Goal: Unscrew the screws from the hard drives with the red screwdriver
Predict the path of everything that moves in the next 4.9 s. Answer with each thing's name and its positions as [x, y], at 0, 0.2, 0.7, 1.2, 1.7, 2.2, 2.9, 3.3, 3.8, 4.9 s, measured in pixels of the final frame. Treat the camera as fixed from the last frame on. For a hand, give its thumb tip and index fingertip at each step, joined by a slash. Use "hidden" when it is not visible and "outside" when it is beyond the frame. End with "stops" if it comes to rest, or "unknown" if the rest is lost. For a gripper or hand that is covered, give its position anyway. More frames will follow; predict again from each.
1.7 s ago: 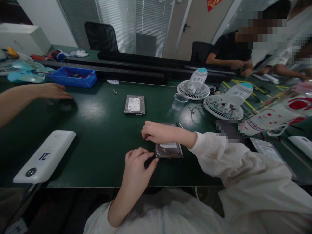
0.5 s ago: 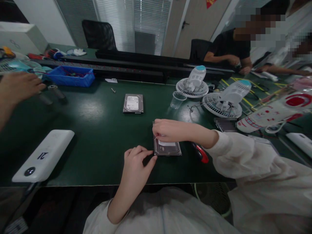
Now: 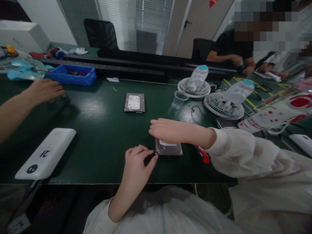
red and black screwdriver: [201, 151] [201, 151] [201, 151] [201, 151] [201, 151] [201, 151] [201, 151] [201, 151] [211, 139] [191, 118]
right hand: [156, 135]/[157, 138] [155, 135]/[157, 138] [155, 135]/[158, 139] [155, 135]/[157, 139] [155, 135]/[157, 140] [155, 135]/[157, 138] [159, 130]/[159, 132] [192, 146]/[199, 138] [206, 140]/[213, 140] [183, 112]/[183, 97]

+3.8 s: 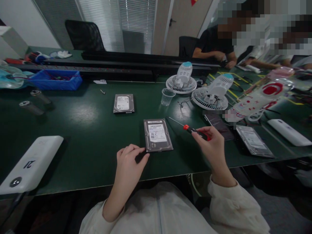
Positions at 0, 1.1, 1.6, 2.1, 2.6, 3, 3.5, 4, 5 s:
red and black screwdriver: [191, 130] [150, 109] [147, 108] [147, 108] [144, 109] [140, 108] [143, 108] [145, 108] [149, 111]
right hand: [192, 132]/[198, 132] [161, 107]/[161, 93] [160, 108]/[159, 93] [158, 108]/[156, 95] [145, 101]/[141, 96] [132, 97]/[129, 94] [131, 97]/[127, 89] [131, 100]/[130, 88] [135, 102]/[141, 91]

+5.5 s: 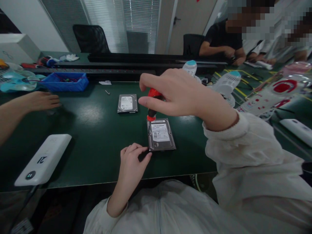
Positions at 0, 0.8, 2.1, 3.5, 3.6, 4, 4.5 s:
right hand: [142, 98]/[143, 92] [141, 102]/[142, 89] [143, 99]/[142, 87] [149, 97]/[141, 95] [145, 99]/[139, 94] [149, 97]/[144, 93] [140, 101]/[139, 89]

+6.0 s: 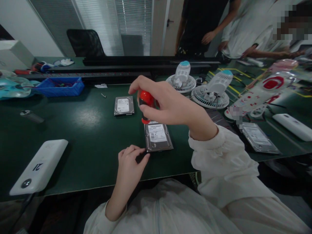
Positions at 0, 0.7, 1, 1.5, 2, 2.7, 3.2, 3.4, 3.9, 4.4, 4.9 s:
right hand: [138, 104]/[131, 95] [128, 106]/[134, 95] [138, 106]/[129, 94] [137, 108]/[131, 100] [138, 104]/[133, 100] [131, 107]/[136, 101] [137, 103]/[136, 97] [138, 102]/[139, 98] [140, 103]/[144, 99] [139, 103]/[139, 94] [140, 103]/[144, 92]

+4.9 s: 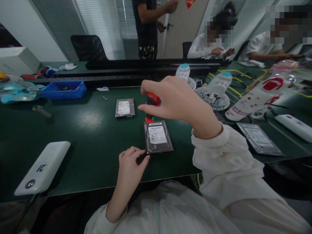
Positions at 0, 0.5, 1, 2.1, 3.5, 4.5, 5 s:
right hand: [140, 106]/[144, 95] [143, 98]/[143, 96] [137, 106]/[144, 101] [138, 103]/[138, 92] [137, 104]/[142, 95] [134, 105]/[140, 99] [137, 105]/[141, 97]

